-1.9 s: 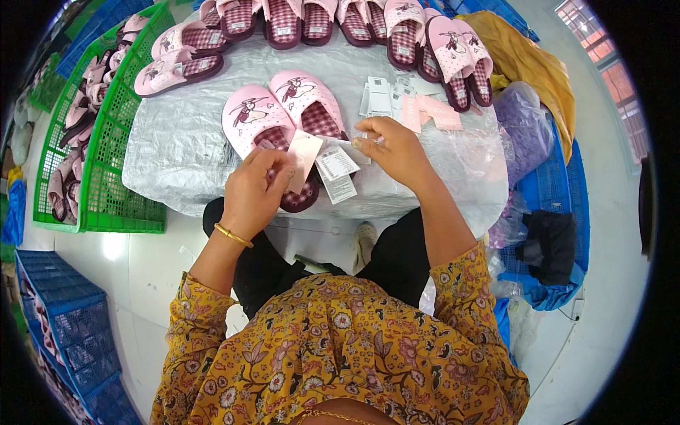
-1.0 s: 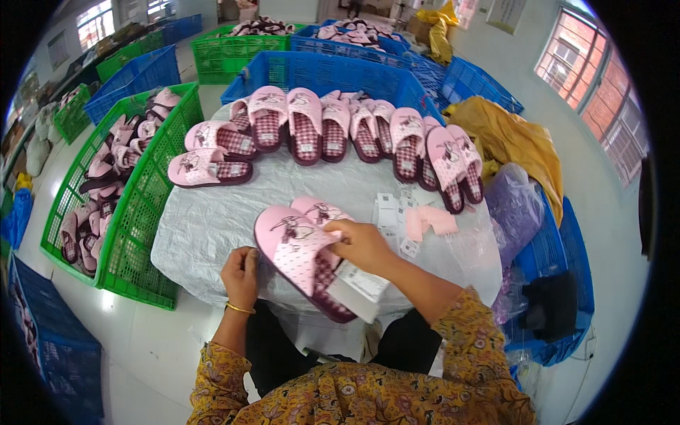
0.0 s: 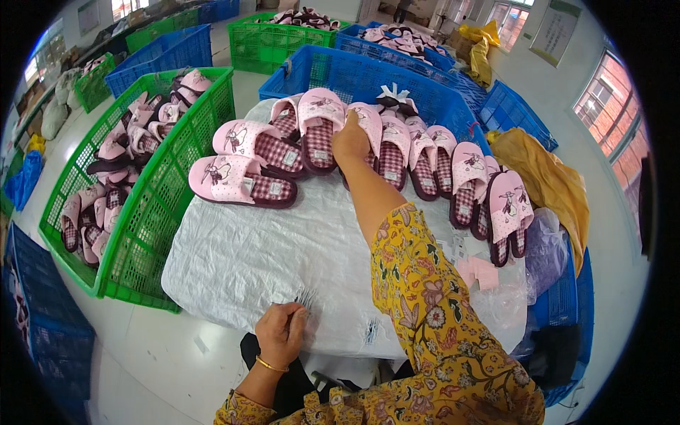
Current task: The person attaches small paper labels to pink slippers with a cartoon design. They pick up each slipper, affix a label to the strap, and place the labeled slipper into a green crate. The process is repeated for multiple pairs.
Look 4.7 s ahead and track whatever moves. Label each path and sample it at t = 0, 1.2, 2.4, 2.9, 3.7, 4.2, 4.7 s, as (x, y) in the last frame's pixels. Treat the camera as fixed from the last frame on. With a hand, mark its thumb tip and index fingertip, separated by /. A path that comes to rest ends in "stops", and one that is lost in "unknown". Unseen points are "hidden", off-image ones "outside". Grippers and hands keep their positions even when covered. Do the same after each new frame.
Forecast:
pair of pink cartoon slippers: (377, 143) (333, 287) (352, 296) stops
pink paper tag: hidden (455, 265) (442, 304) (495, 285) (486, 302) (494, 331) (484, 342)
left hand: (301, 309)/(298, 309) (281, 293)/(273, 269) (442, 306)/(438, 295) (493, 289)/(489, 280) (486, 302)/(483, 299) (490, 331)/(488, 329) (477, 343)/(477, 339)
right hand: (338, 131)/(353, 112) (447, 278)/(462, 265) (476, 336)/(480, 330) (459, 320)/(457, 319) (436, 403)/(439, 396) (501, 343)/(503, 330) (495, 347)/(497, 337)

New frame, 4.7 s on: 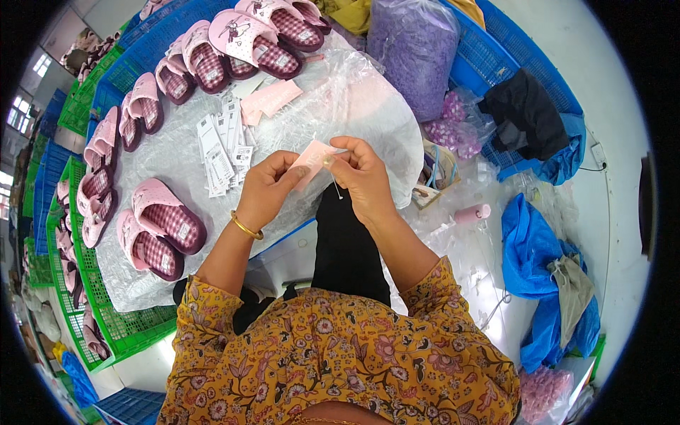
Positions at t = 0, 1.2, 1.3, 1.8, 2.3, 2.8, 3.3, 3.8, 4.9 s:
pink paper tag: (311, 163) (289, 177) (285, 181) (268, 198) (261, 146) (256, 95) (310, 106) (311, 109) (305, 157)
thin tag string: (335, 182) (329, 192) (326, 193) (303, 170) hidden hidden hidden hidden hidden
left hand: (301, 170)/(304, 165) (280, 184)/(281, 180) (277, 188)/(279, 183) (261, 207)/(263, 201) (235, 214)/(236, 205) (248, 103)/(251, 100) (305, 108)/(306, 107) (306, 110)/(304, 108) (296, 167)/(299, 163)
right hand: (326, 160)/(331, 145) (326, 174)/(320, 164) (324, 174)/(316, 165) (307, 144)/(302, 138) (194, 207)/(183, 197) (273, 155)/(267, 151) (273, 163)/(271, 159) (254, 229)/(255, 221) (322, 153)/(320, 142)

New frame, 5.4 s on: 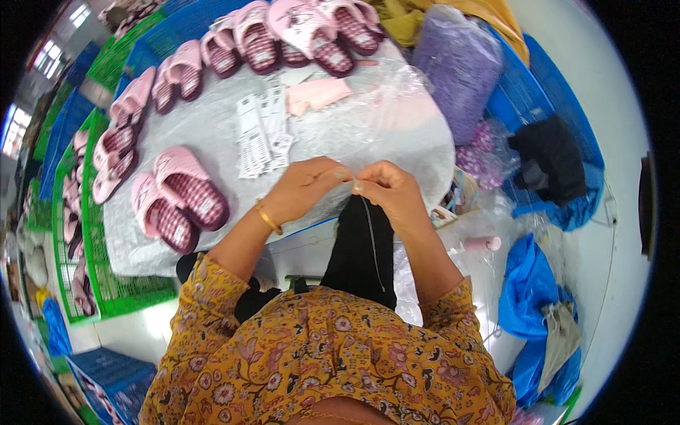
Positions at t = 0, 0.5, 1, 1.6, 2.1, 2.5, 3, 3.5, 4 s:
pink paper tag: (339, 201) (330, 243) hidden hidden hidden hidden hidden hidden hidden
thin tag string: (371, 228) (339, 233) (318, 203) (318, 203) (290, 181) hidden hidden hidden hidden
long white QR-code label: hidden hidden hidden hidden (252, 152) (268, 167) (266, 193) (272, 216) (277, 225)
left hand: (341, 178)/(344, 177) (320, 200)/(317, 199) (276, 156)/(269, 138) (256, 164)/(251, 155) (241, 180)/(238, 178) (251, 207)/(248, 197) (263, 213)/(264, 204) (279, 225)/(278, 212) (276, 212)/(277, 211)
right hand: (357, 185)/(358, 181) (337, 212)/(339, 195) (315, 194)/(315, 190) (314, 197)/(316, 193) (286, 172)/(288, 171) (279, 161)/(282, 160) (279, 192)/(281, 187) (281, 215)/(283, 208) (291, 202)/(293, 193)

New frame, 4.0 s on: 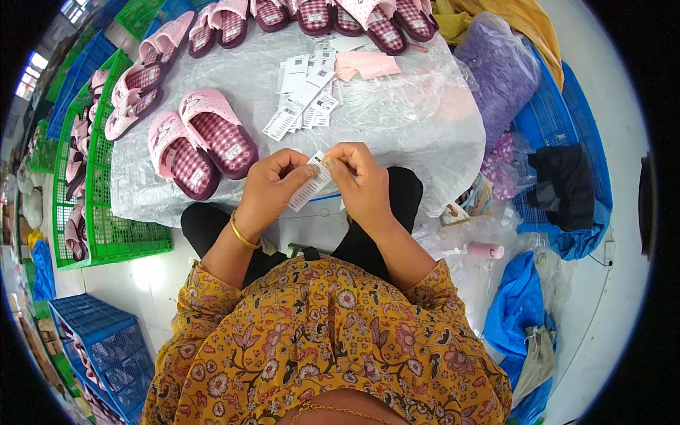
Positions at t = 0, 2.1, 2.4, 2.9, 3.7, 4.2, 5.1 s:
long white QR-code label: (309, 183) (344, 184) (346, 186) (346, 187) (338, 193) stops
white paper label: hidden hidden hidden hidden (302, 115) (280, 107) (318, 151)
left hand: (311, 170)/(311, 169) (276, 78)/(270, 71) (283, 74)/(276, 70) (270, 76)/(264, 77) (309, 84)/(296, 93) (283, 82)/(265, 85) (324, 123)/(307, 124)
right hand: (330, 162)/(334, 153) (348, 186)/(350, 179) (352, 185)/(353, 178) (351, 186)/(351, 179) (348, 187)/(349, 182) (337, 167)/(338, 159) (321, 143)/(324, 130)

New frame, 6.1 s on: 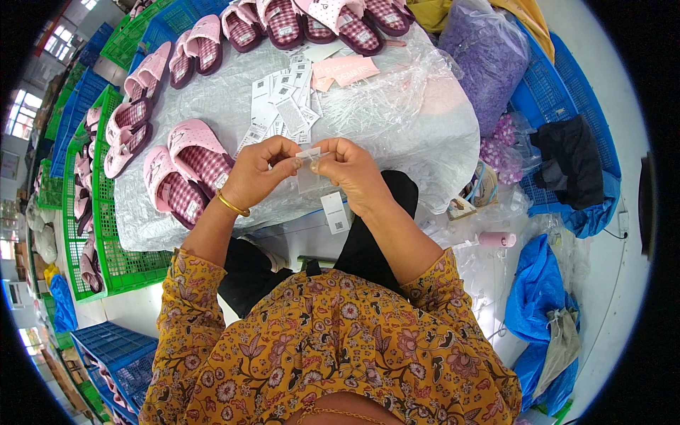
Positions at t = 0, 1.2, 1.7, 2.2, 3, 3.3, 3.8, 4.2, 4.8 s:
thin tag string: (325, 176) (326, 190) (335, 188) (327, 180) (328, 158) (321, 169) (328, 175) (303, 203) (215, 173)
long white QR-code label: (335, 212) (338, 221) (339, 219) (335, 218) (317, 201) (318, 204) (315, 205) (300, 224) (246, 226)
white paper label: (311, 171) hidden hidden hidden (342, 194) (342, 196) (343, 200) (317, 214) (256, 229)
small white printed label: hidden hidden hidden (292, 96) (313, 121) (312, 147) hidden hidden hidden
white barcode label: hidden hidden (305, 112) (302, 151) stops
left hand: (297, 164)/(298, 159) (304, 131)/(309, 115) (301, 108)/(296, 107) (287, 94)/(282, 94) (297, 127)/(299, 125) (301, 139)/(304, 148) (302, 162)/(300, 159) (244, 183)/(243, 174) (198, 167)/(197, 165)
right hand: (314, 166)/(314, 153) (324, 188)/(325, 182) (333, 185)/(335, 180) (325, 177)/(326, 172) (320, 134)/(321, 126) (318, 153)/(318, 145) (327, 170)/(328, 160) (296, 196)/(299, 189) (214, 171)/(218, 160)

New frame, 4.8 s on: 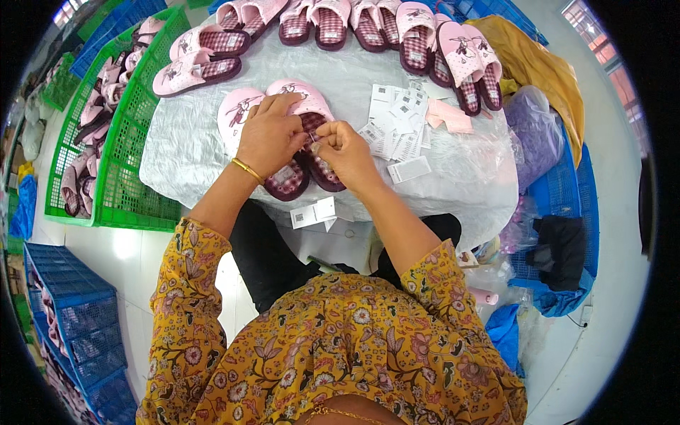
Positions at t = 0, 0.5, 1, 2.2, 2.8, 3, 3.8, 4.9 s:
long white QR-code label: (312, 214) (315, 213) (314, 211) (314, 205) (315, 207) (316, 206) (309, 200) (351, 183)
white paper label: (330, 221) (343, 212) (341, 213) (333, 206) (336, 206) (335, 206) (331, 197) (355, 153)
left hand: (299, 134)/(296, 132) (291, 142)/(299, 136) (294, 138)/(299, 136) (268, 138)/(276, 131) (272, 139)/(281, 129) (273, 137)/(280, 128) (264, 124)/(269, 117) (272, 127)/(271, 121)
right hand: (314, 147)/(319, 137) (311, 159)/(316, 143) (306, 151)/(314, 137) (289, 149)/(289, 130) (295, 141)/(290, 127) (293, 139)/(290, 125) (342, 226)/(350, 198) (353, 164)/(351, 134)

